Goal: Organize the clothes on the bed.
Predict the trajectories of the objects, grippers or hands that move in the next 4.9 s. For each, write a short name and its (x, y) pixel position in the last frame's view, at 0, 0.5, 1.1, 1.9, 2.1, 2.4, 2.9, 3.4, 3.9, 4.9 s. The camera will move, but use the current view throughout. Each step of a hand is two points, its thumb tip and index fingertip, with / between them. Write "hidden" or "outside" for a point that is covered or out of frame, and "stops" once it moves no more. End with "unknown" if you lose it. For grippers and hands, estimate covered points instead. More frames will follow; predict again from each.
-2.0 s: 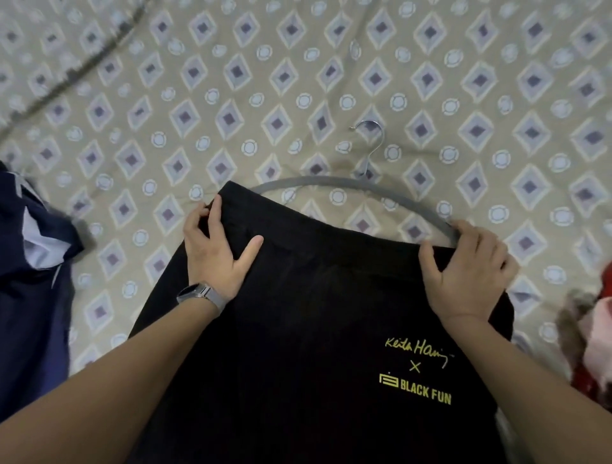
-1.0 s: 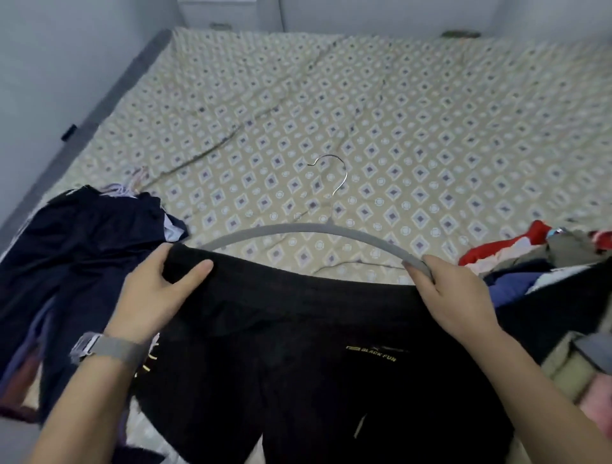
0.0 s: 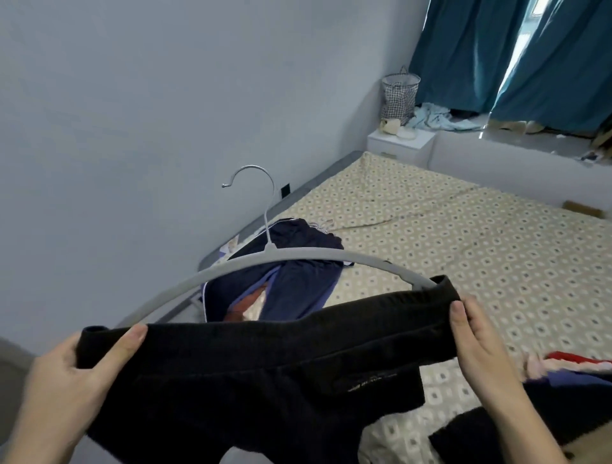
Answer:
black shorts on grey hanger: (277, 383) (128, 413) (220, 231) (200, 178) (203, 175) (223, 178) (252, 190) (275, 219) (282, 227) (273, 206)
left hand: (145, 329)/(136, 344) (34, 356)/(14, 368) (164, 221)/(127, 240) (180, 152)/(170, 162) (188, 149)/(178, 158) (206, 157)/(195, 165) (240, 182)/(237, 176) (266, 209)/(268, 205) (267, 220)/(270, 216) (267, 213)/(276, 207)
right hand: (450, 296)/(429, 311) (340, 327)/(330, 327) (333, 204)/(331, 219) (295, 184)/(288, 193) (293, 184)/(288, 194) (307, 188)/(301, 197) (318, 198)/(316, 203) (321, 225)/(323, 229) (326, 240)/(336, 238) (300, 235)/(315, 234)

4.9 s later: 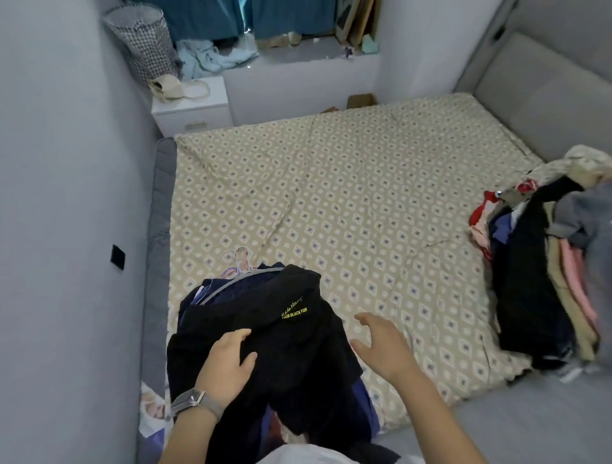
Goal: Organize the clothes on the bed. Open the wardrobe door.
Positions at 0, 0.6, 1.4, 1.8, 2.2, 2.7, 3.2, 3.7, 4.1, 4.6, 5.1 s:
left hand: (254, 349)/(249, 325) (434, 361)/(442, 327) outside unknown
right hand: (351, 336)/(354, 313) (517, 446)/(542, 416) unknown

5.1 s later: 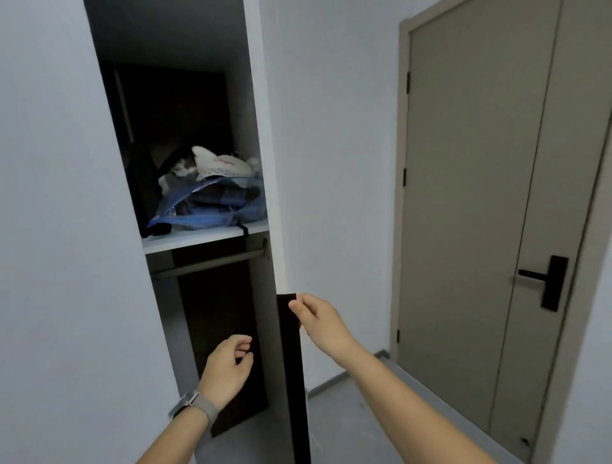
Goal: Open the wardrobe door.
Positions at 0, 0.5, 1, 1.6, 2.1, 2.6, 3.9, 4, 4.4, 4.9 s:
white wardrobe door with black handle: (277, 254) (325, 248) (339, 238) (338, 231) (338, 231) (338, 231) hidden hidden hidden hidden
plain white wardrobe door: (67, 258) (67, 258) (67, 258) (67, 258) (19, 251) (32, 257) outside outside outside outside
left hand: (249, 353)/(251, 336) (290, 343)/(291, 329) (250, 345)/(253, 337) (172, 290)/(178, 289) (149, 277)/(139, 274) (146, 277)/(144, 281) outside outside outside outside
right hand: (289, 301)/(299, 320) (380, 279)/(381, 301) (362, 252)/(364, 250) (206, 313)/(203, 309) (142, 293)/(143, 295) (136, 304)/(145, 311) outside outside outside outside

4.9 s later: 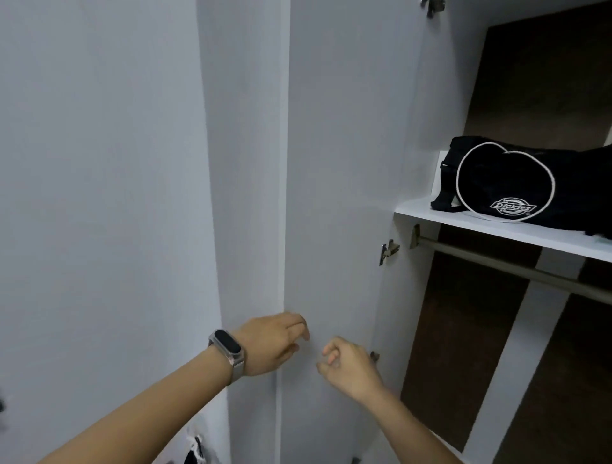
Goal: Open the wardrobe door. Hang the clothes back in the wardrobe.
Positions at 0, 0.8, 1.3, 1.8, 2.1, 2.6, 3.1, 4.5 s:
left hand: (298, 340)/(306, 333) outside unknown
right hand: (319, 364)/(324, 357) outside unknown

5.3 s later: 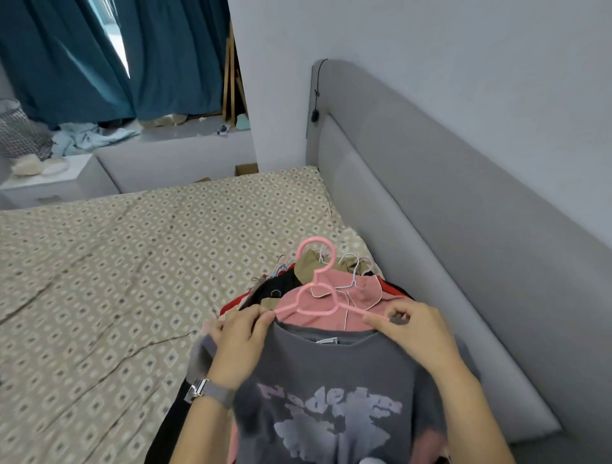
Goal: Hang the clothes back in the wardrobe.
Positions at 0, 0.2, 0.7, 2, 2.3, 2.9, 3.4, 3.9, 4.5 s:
grey printed T-shirt on pink hanger: (330, 397) (322, 401) (299, 404) (301, 384) (311, 375) (319, 376) (314, 380) (319, 390) (290, 448)
pink collared shirt on white hanger: (339, 301) (339, 301) (339, 301) (339, 301) (339, 301) (419, 340) (415, 336) (412, 334) (389, 368)
left hand: (271, 308)/(273, 324) (257, 312)/(265, 322) (235, 312)/(244, 328) (262, 299)/(270, 315) (267, 288)/(272, 298) (273, 291)/(277, 309) (257, 307)/(271, 317) (255, 330)/(268, 344) (143, 453)/outside
right hand: (363, 319)/(391, 331) (387, 342)/(388, 333) (389, 342)/(380, 345) (366, 304)/(363, 304) (413, 253)/(399, 258) (383, 302)/(385, 304) (364, 285)/(369, 297) (359, 281)/(368, 292) (325, 315)/(340, 307)

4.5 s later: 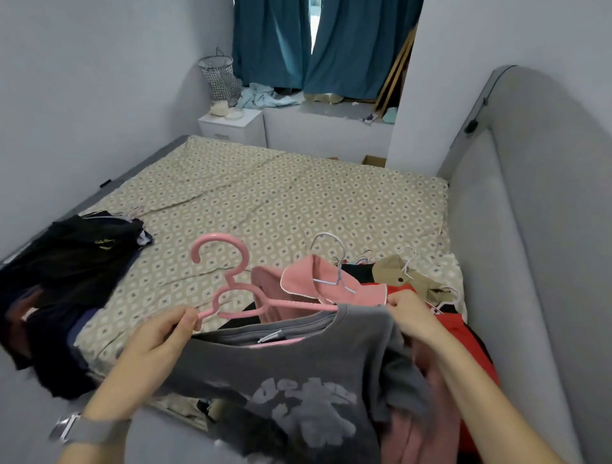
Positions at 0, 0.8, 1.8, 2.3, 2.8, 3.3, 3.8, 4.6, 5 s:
grey printed T-shirt on pink hanger: (296, 397) outside outside outside outside outside outside hidden hidden
pink collared shirt on white hanger: (421, 402) outside outside outside outside outside outside hidden hidden
left hand: (205, 305)/(202, 326) outside outside unknown
right hand: (378, 310)/(395, 309) outside outside outside outside outside outside unknown

